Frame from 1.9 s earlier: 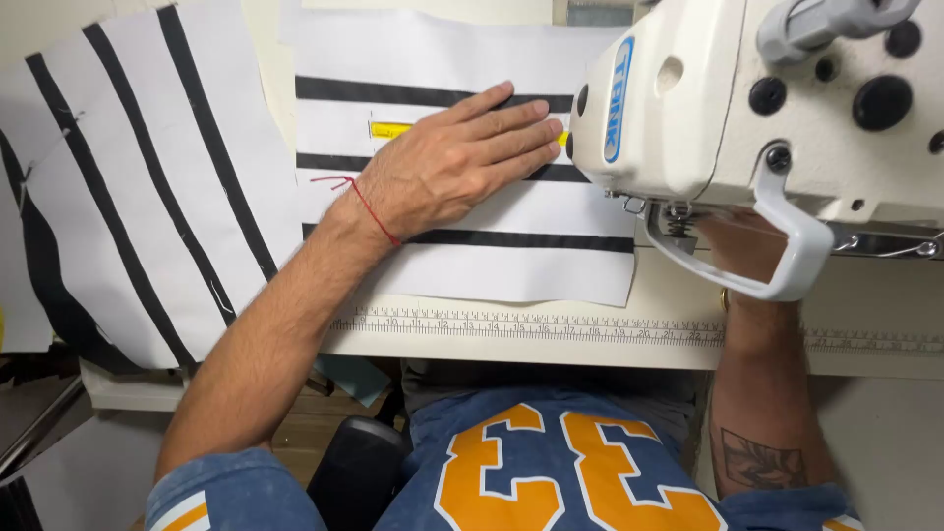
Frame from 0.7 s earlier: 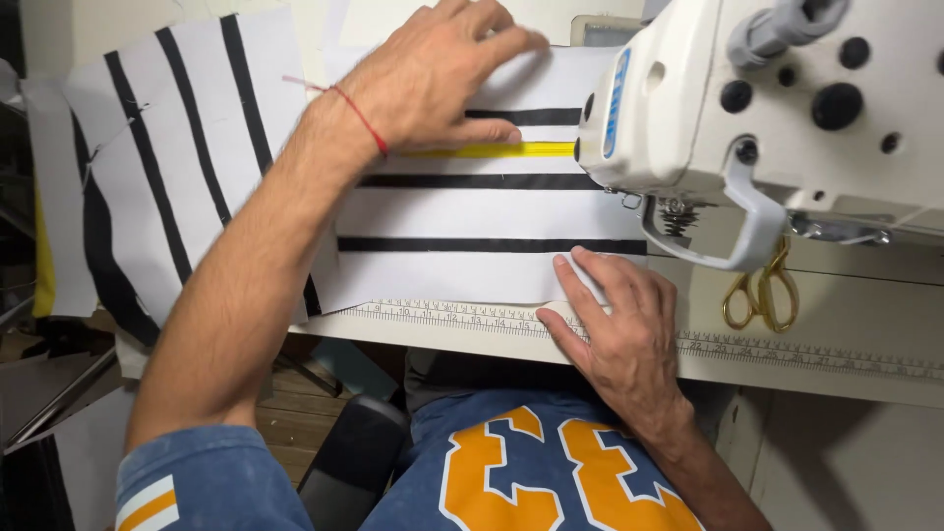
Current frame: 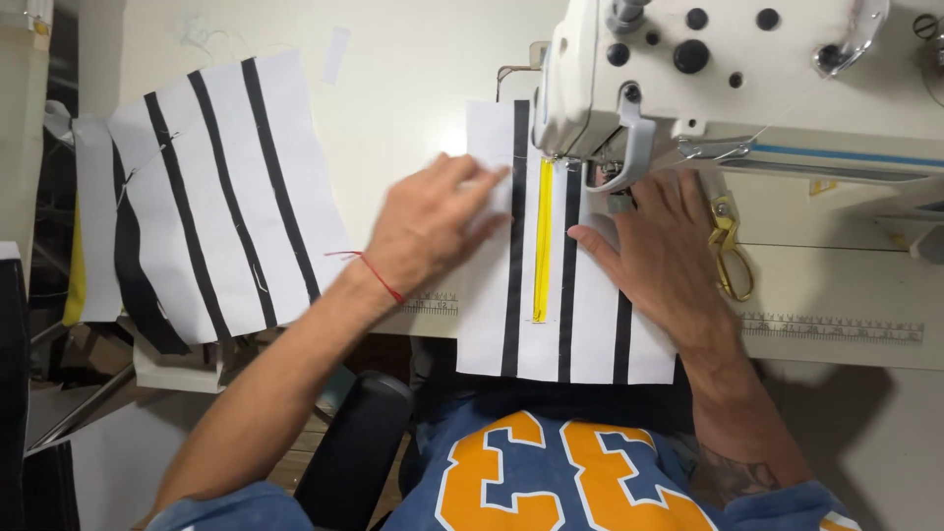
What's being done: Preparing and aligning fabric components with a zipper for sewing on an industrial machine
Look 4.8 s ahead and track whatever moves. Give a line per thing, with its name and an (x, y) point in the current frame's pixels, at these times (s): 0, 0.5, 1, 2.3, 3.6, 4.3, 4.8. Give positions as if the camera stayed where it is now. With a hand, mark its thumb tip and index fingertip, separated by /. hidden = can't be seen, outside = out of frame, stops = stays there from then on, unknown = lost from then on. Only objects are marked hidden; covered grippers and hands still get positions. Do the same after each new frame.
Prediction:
left hand: (511, 221)/(510, 172) (536, 252)/(552, 185) (536, 242)/(563, 192) (546, 307)/(548, 269) (530, 278)/(550, 230) (531, 273)/(545, 223) (531, 274)/(545, 225)
right hand: (574, 231)/(607, 191) (553, 235)/(560, 174) (554, 235)/(560, 175) (548, 299)/(563, 240) (552, 288)/(546, 241) (554, 287)/(541, 244) (550, 287)/(545, 236)

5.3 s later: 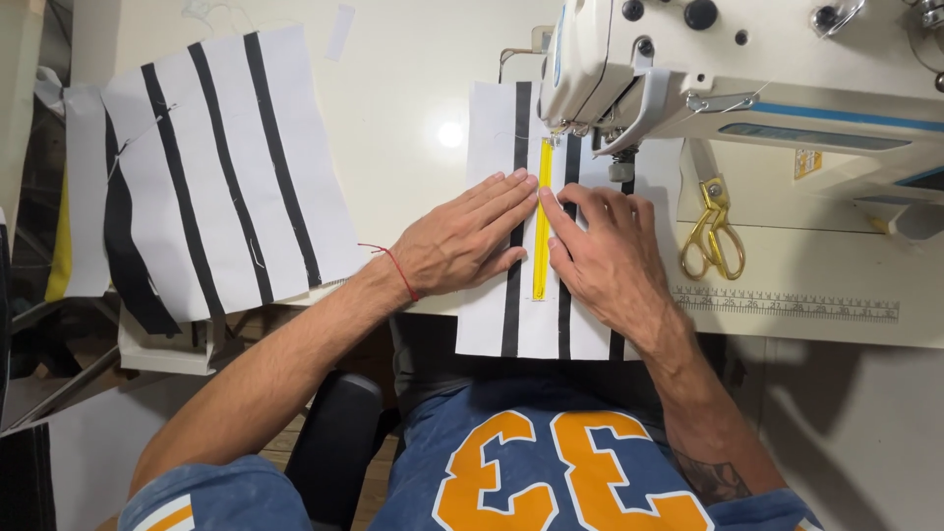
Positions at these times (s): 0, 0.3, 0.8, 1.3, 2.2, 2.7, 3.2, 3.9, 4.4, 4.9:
white black-striped fabric panel with yellow zipper: (569, 217) (570, 217) (568, 215) (568, 212) (569, 199) (570, 191) (570, 182) (571, 170) stops
left hand: (528, 251)/(542, 194) (536, 248)/(542, 200) (537, 247)/(537, 203) (539, 245)/(547, 194) (540, 234)/(542, 188) (538, 227)/(549, 171) (539, 217)/(556, 155) (541, 201)/(553, 148) (543, 233)/(546, 174) (541, 227)/(550, 175)
right hand: (558, 236)/(546, 191) (551, 241)/(553, 197) (544, 250)/(552, 205) (544, 246)/(552, 201) (545, 233)/(555, 190) (553, 226)/(556, 178) (553, 220)/(558, 170) (554, 214)/(560, 160) (552, 249)/(553, 203) (553, 249)/(553, 203)

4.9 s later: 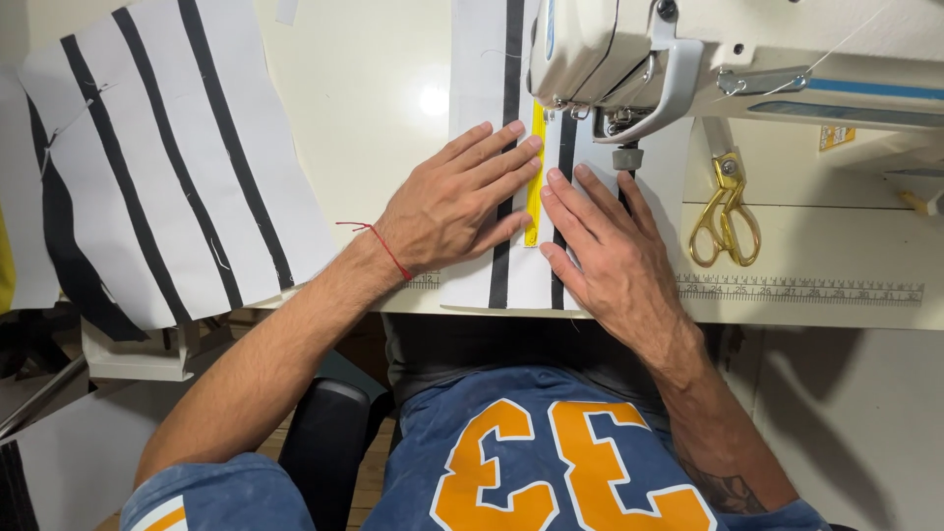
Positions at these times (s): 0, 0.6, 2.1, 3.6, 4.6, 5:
white black-striped fabric panel with yellow zipper: (565, 150) (567, 147) (566, 148) (566, 143) (567, 127) (566, 122)
left hand: (533, 218)/(542, 158) (539, 208)/(537, 173) (539, 202)/(537, 187) (541, 195)/(531, 179) (541, 177)/(536, 157) (543, 170)/(537, 147)
right hand: (547, 240)/(546, 190) (550, 240)/(543, 192) (547, 243)/(546, 190) (550, 228)/(542, 180) (548, 215)/(545, 160) (548, 207)/(545, 146)

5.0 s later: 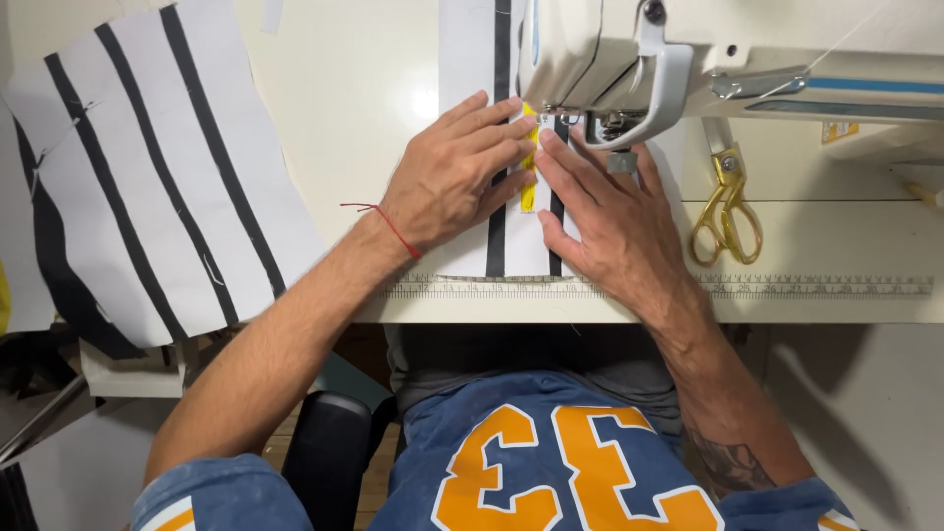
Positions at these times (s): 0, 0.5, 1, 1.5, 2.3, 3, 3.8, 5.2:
white black-striped fabric panel with yellow zipper: (561, 121) (564, 104) (563, 101) (559, 100) (561, 88) (565, 81) stops
left hand: (539, 171)/(531, 147) (538, 160)/(533, 136) (530, 168)/(532, 150) (537, 158)/(526, 157) (537, 142)/(528, 138) (526, 156)/(536, 140) (524, 178)/(531, 134) (524, 163)/(542, 128)

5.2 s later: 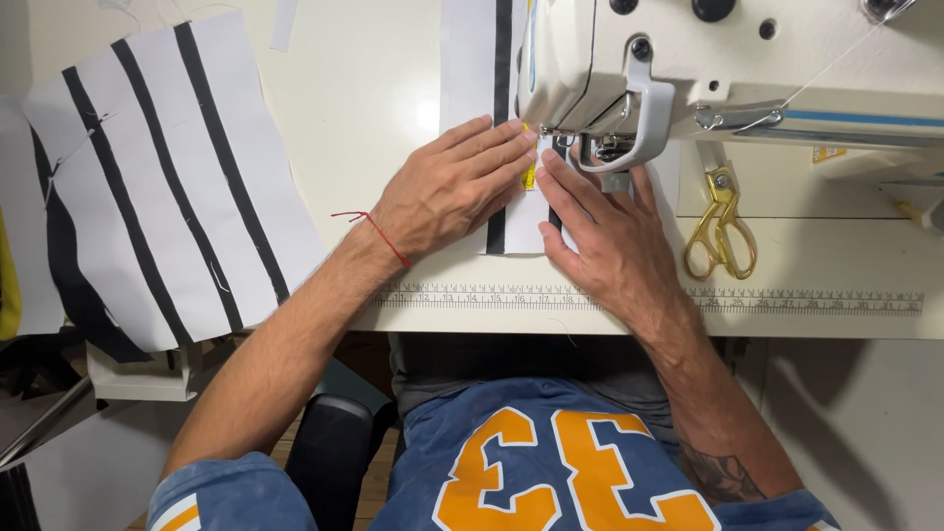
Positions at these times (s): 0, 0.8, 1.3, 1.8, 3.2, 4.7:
white black-striped fabric panel with yellow zipper: (561, 103) (557, 107) (557, 99) (555, 90) (557, 88) (556, 77)
left hand: (522, 181)/(540, 148) (523, 175)/(534, 150) (521, 168)/(532, 142) (522, 156)/(532, 130) (521, 169)/(524, 155) (518, 148)/(526, 136)
right hand: (549, 220)/(539, 169) (550, 218)/(541, 166) (549, 211)/(542, 158) (544, 215)/(542, 171) (548, 213)/(544, 168) (552, 197)/(546, 148)

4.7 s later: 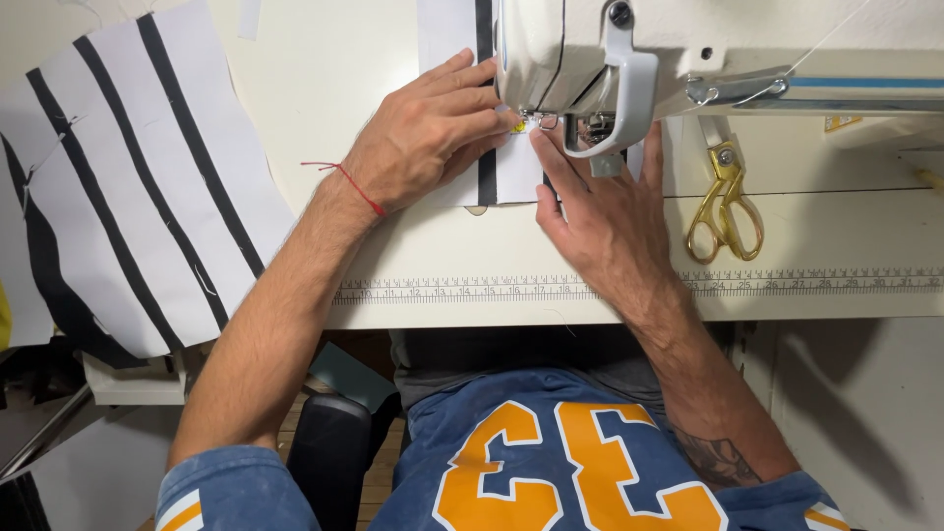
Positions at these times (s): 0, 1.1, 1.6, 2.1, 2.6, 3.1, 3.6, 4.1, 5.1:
white black-striped fabric panel with yellow zipper: (543, 53) (545, 44) (548, 40) (549, 33) (530, 28) (516, 39) (523, 32) (474, 54) (434, 82)
left hand: (505, 133)/(513, 118) (504, 122)/(505, 120) (504, 117)/(500, 121) (509, 114)/(498, 118) (520, 111)/(515, 103) (521, 99)/(517, 92) (508, 100)/(517, 71) (493, 142)/(502, 83) (517, 171)/(523, 133)
right hand: (544, 183)/(535, 130) (544, 179)/(541, 124) (544, 179)/(541, 121) (551, 160)/(572, 125) (657, 169)/(667, 167) (610, 149)/(638, 104) (579, 161)/(611, 145) (550, 176)/(579, 107) (534, 196)/(536, 155)

